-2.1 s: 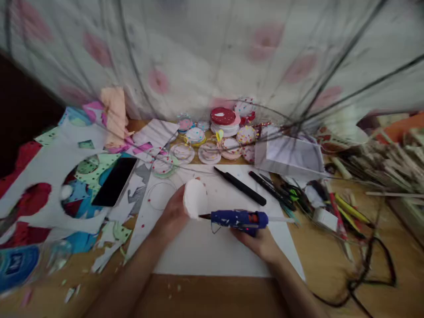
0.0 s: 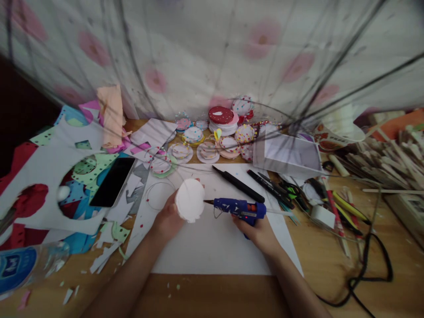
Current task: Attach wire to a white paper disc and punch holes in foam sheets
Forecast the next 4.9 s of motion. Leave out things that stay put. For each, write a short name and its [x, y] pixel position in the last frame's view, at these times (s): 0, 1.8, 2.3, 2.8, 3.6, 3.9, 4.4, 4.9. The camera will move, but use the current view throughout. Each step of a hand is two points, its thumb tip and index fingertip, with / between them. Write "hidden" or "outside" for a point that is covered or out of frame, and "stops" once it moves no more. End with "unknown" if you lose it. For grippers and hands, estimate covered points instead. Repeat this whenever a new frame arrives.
blue hot glue gun: [244, 209] [302, 249] [312, 247] stops
white paper disc: [190, 200] hidden hidden hidden [180, 205] [172, 202] [191, 218] [189, 222]
thin coiled wire: [160, 195] [160, 195] [155, 199] [235, 211] [215, 208] [216, 204] [227, 197] [227, 199]
right hand: [233, 219]/[239, 224] [309, 240]/[311, 232] [159, 222]/[155, 216] [225, 187]/[220, 185] [225, 210]/[222, 212] [250, 195]/[241, 198] [241, 198]/[243, 214] [240, 199]/[239, 210]

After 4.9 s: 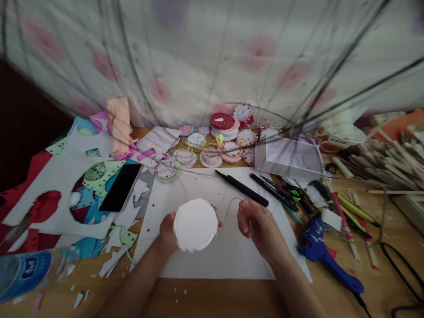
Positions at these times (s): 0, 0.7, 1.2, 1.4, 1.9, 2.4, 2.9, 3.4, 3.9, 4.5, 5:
white paper disc: [195, 224] [211, 216] [217, 221] [213, 224] [215, 227] [218, 229] [218, 229] [219, 229] [220, 230] [204, 216] [204, 220]
thin coiled wire: [231, 202] [232, 220] [230, 228] [226, 233] [225, 233] [224, 233] [225, 234] [225, 234] [225, 234] [220, 208] [223, 215]
left hand: [175, 213]/[207, 206] [203, 228]/[213, 198] [210, 242]/[219, 201] [205, 223]/[221, 206] [207, 219]/[225, 212] [209, 223]/[226, 212] [212, 224]/[227, 212] [214, 226]/[229, 214] [214, 227]/[228, 214] [188, 201]/[216, 205] [188, 203]/[219, 207]
right hand: [244, 202]/[243, 213] [246, 217]/[254, 241] [239, 220]/[252, 245] [239, 222]/[250, 247] [239, 231]/[251, 256] [236, 230]/[249, 255] [235, 232]/[247, 256] [235, 233]/[247, 259] [235, 236]/[247, 262] [261, 231]/[256, 214] [227, 219]/[230, 224]

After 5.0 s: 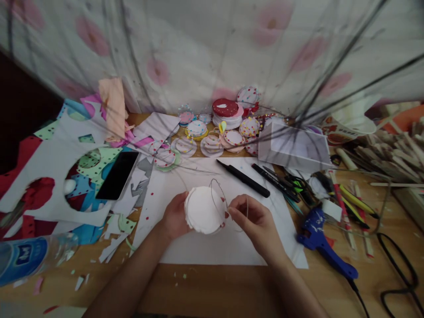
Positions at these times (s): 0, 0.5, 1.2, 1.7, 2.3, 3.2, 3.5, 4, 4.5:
white paper disc: [204, 209] [204, 211] [209, 217] [208, 217] [207, 218] [202, 238] [200, 247] [200, 245] [201, 242]
thin coiled wire: [224, 204] [224, 208] [228, 214] [228, 213] [226, 215] [222, 236] [218, 240] [217, 238] [217, 235]
left hand: [188, 192]/[220, 196] [190, 194]/[216, 198] [194, 200]/[205, 217] [192, 201]/[201, 218] [194, 205]/[212, 214] unknown
right hand: [228, 209]/[231, 213] [225, 210]/[230, 213] [231, 207]/[233, 209] [230, 207]/[232, 210] [228, 209]/[230, 212] [221, 224]/[224, 218] [213, 240]/[221, 226] [213, 238]/[217, 222] [215, 234]/[217, 220]

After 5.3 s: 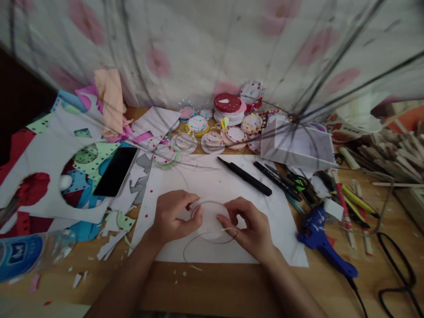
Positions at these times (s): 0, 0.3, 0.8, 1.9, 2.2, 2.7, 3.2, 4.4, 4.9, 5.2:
white paper disc: [212, 220] [210, 221] [211, 221] [212, 217] [212, 215] [205, 221] [202, 226] [209, 197] [210, 193] [203, 209]
thin coiled wire: [211, 231] [209, 233] [210, 231] [209, 226] [210, 223] [208, 226] [205, 228] [209, 202] [209, 198] [201, 211]
left hand: [198, 207]/[199, 203] [197, 207]/[198, 208] [198, 207]/[199, 208] [197, 206]/[200, 205] [207, 203]/[205, 197] [206, 202]/[206, 199] [207, 201]/[207, 202] [194, 197]/[205, 190] [197, 190]/[200, 188] [193, 207]/[198, 201]
right hand: [222, 218]/[225, 210] [219, 220]/[220, 212] [220, 219]/[220, 211] [222, 216]/[225, 208] [222, 209]/[221, 205] [224, 211]/[217, 216] [221, 214]/[217, 222] [228, 204]/[224, 207] [228, 202]/[223, 204] [222, 208]/[218, 217]

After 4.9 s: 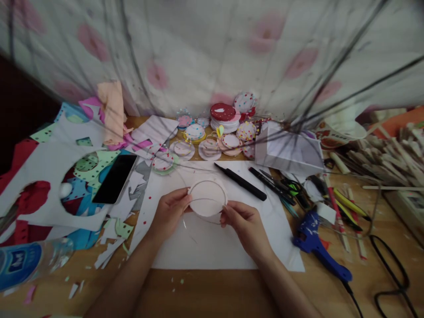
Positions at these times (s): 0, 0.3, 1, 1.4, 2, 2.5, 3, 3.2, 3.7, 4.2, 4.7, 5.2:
white paper disc: [207, 199] [200, 214] [197, 216] [198, 215] [203, 212] [199, 227] [198, 231] [200, 226] [203, 235] [202, 230] [199, 221] [203, 205]
thin coiled wire: [205, 204] [198, 217] [195, 219] [197, 218] [203, 216] [200, 230] [198, 233] [200, 229] [203, 238] [202, 232] [200, 226] [203, 208]
left hand: [194, 196]/[197, 194] [191, 213]/[196, 207] [186, 216]/[193, 206] [189, 217]/[189, 210] [197, 221]/[198, 211] [190, 212]/[192, 208] [194, 214]/[190, 214] [194, 211]/[190, 211] [204, 217]/[202, 217] [203, 210]/[203, 210] [189, 193]/[194, 194] [193, 198]/[202, 197]
right hand: [224, 207]/[219, 209] [218, 213]/[215, 222] [215, 220]/[212, 228] [214, 215]/[213, 224] [218, 207]/[217, 216] [213, 218]/[213, 223] [216, 213]/[212, 224] [216, 211]/[213, 220] [213, 217]/[213, 225] [215, 214]/[212, 219] [215, 211]/[214, 214] [220, 205]/[216, 207]

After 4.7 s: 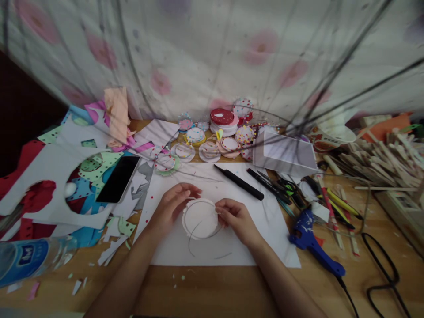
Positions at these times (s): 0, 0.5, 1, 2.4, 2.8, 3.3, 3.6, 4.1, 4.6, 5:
white paper disc: [200, 218] [203, 203] [195, 197] [209, 243] [210, 244] [209, 240] [208, 237] [209, 235] [208, 237] [204, 237]
thin coiled wire: [201, 223] [203, 205] [205, 213] [211, 244] [214, 245] [211, 241] [211, 238] [212, 237] [210, 240] [206, 239]
long black craft tool: [240, 182] [240, 182] [232, 180] [241, 196] stops
left hand: [191, 191]/[195, 192] [195, 196]/[203, 195] [199, 201]/[206, 186] [179, 238]/[192, 220] [205, 264]/[214, 226] [199, 255]/[210, 240] [197, 248]/[211, 240] [202, 244]/[210, 240] [203, 245]/[208, 243] [184, 218]/[193, 212]
right hand: [215, 208]/[214, 211] [220, 203]/[216, 205] [235, 195]/[238, 180] [236, 206]/[227, 204] [235, 212]/[227, 211] [221, 241]/[218, 243] [220, 238]/[216, 239] [223, 235]/[220, 224] [220, 230]/[212, 220] [219, 230]/[212, 219]

